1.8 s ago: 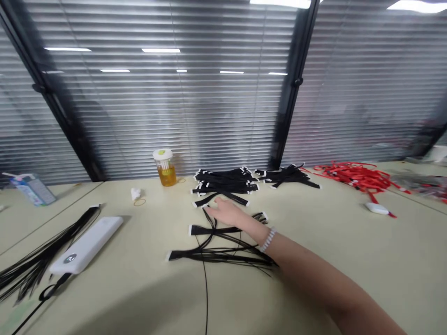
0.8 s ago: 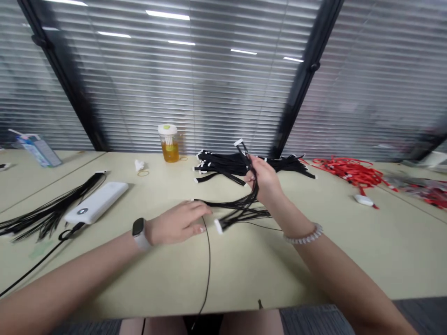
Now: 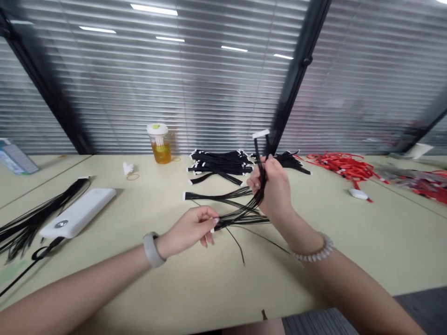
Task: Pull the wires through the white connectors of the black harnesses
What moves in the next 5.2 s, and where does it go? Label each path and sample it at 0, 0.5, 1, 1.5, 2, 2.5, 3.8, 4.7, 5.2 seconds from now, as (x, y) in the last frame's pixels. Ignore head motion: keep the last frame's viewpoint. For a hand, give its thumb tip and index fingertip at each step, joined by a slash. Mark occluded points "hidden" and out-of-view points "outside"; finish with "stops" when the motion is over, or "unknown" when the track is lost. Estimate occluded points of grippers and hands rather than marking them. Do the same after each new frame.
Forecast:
black wire harness with white connectors: (248, 207) (228, 241) (226, 245) (220, 233) (222, 237) (228, 251) (227, 239) (228, 260) (228, 263)
left hand: (220, 220)/(217, 222) (204, 215)/(203, 223) (205, 212)/(200, 225) (194, 203)/(197, 214) (194, 205)/(197, 216) (199, 217)/(199, 222) (199, 206)/(201, 222) (206, 215)/(202, 234) (208, 217)/(204, 236)
right hand: (267, 157)/(261, 164) (219, 210)/(227, 219) (223, 219)/(227, 217) (226, 216)/(243, 225) (225, 223)/(239, 236) (214, 237)/(221, 246) (257, 178)/(253, 172) (220, 222)/(222, 229) (219, 225)/(226, 235)

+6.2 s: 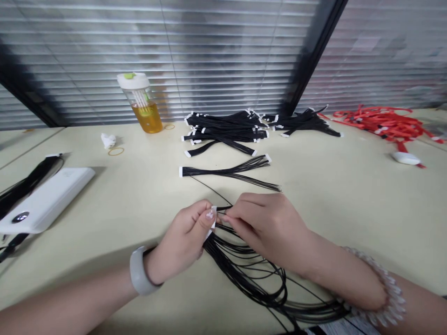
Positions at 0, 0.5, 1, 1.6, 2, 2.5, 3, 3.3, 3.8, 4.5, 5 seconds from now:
black wire harness with white connectors: (248, 270) (249, 277) (238, 224) (246, 246) (247, 248) (246, 248) (243, 234) (243, 238) (242, 248) (246, 257) (247, 257)
left hand: (218, 206)/(209, 230) (225, 213)/(210, 235) (198, 186)/(202, 204) (204, 200)/(205, 213) (207, 200)/(206, 214) (208, 200)/(208, 215) (205, 190)/(206, 209) (206, 193)/(207, 211) (207, 196)/(206, 216) (211, 205)/(210, 224) (213, 206)/(212, 225)
right hand: (230, 216)/(237, 226) (231, 220)/(240, 233) (260, 207)/(280, 216) (226, 233)/(238, 236) (228, 227)/(242, 240) (225, 227)/(243, 236) (296, 155)/(302, 163) (314, 130)/(310, 116) (232, 206)/(233, 215) (230, 208)/(234, 207) (230, 211)/(237, 213)

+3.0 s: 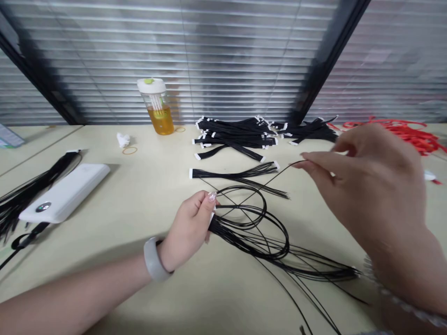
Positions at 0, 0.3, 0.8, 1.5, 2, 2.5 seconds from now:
black wire harness with white connectors: (253, 237) (254, 241) (251, 251) (255, 260) stops
left hand: (216, 192)/(215, 211) (217, 195)/(216, 212) (219, 198)/(215, 218) (223, 207)/(220, 225) (224, 208)/(221, 227) (225, 207)/(219, 229)
right hand: (309, 164)/(314, 172) (329, 140)/(326, 126) (243, 209)/(243, 218) (240, 211)/(245, 211) (241, 214)/(248, 216) (241, 215)/(250, 217)

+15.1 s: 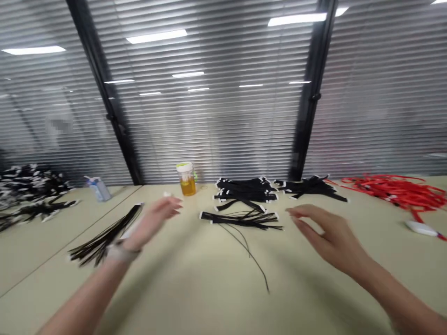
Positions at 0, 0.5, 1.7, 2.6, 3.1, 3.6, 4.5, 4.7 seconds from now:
black wire harness with white connectors: (234, 217) (229, 215) (245, 252) (248, 261) (249, 266) (252, 278) (248, 264) (247, 267)
left hand: (180, 208)/(179, 206) (203, 214)/(198, 217) (224, 228)/(222, 240) (221, 235)/(223, 241) (223, 241)/(226, 243) (227, 249)/(228, 251) (226, 231)/(225, 242) (226, 232)/(226, 240)
right hand: (294, 220)/(288, 212) (252, 204)/(256, 205) (248, 229)/(254, 236) (243, 254)/(250, 254) (242, 256)/(252, 264) (237, 266)/(253, 271) (247, 250)/(255, 255) (244, 258)/(250, 258)

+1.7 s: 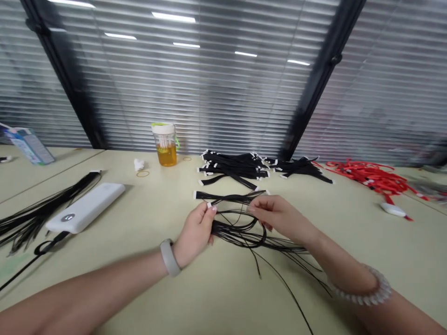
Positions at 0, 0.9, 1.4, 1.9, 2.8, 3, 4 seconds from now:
black wire harness with white connectors: (243, 234) (248, 247) (250, 254) (254, 268) (245, 249) (244, 252) (249, 253)
left hand: (218, 205)/(213, 219) (216, 214)/(216, 221) (217, 222)/(219, 224) (221, 231)/(222, 234) (221, 210)/(218, 222) (221, 211)/(219, 220) (218, 210)/(219, 229)
right hand: (249, 208)/(254, 216) (243, 238)/(249, 238) (242, 242)/(254, 251) (236, 254)/(255, 260) (244, 232)/(251, 237) (241, 242)/(246, 241) (278, 193)/(276, 182)

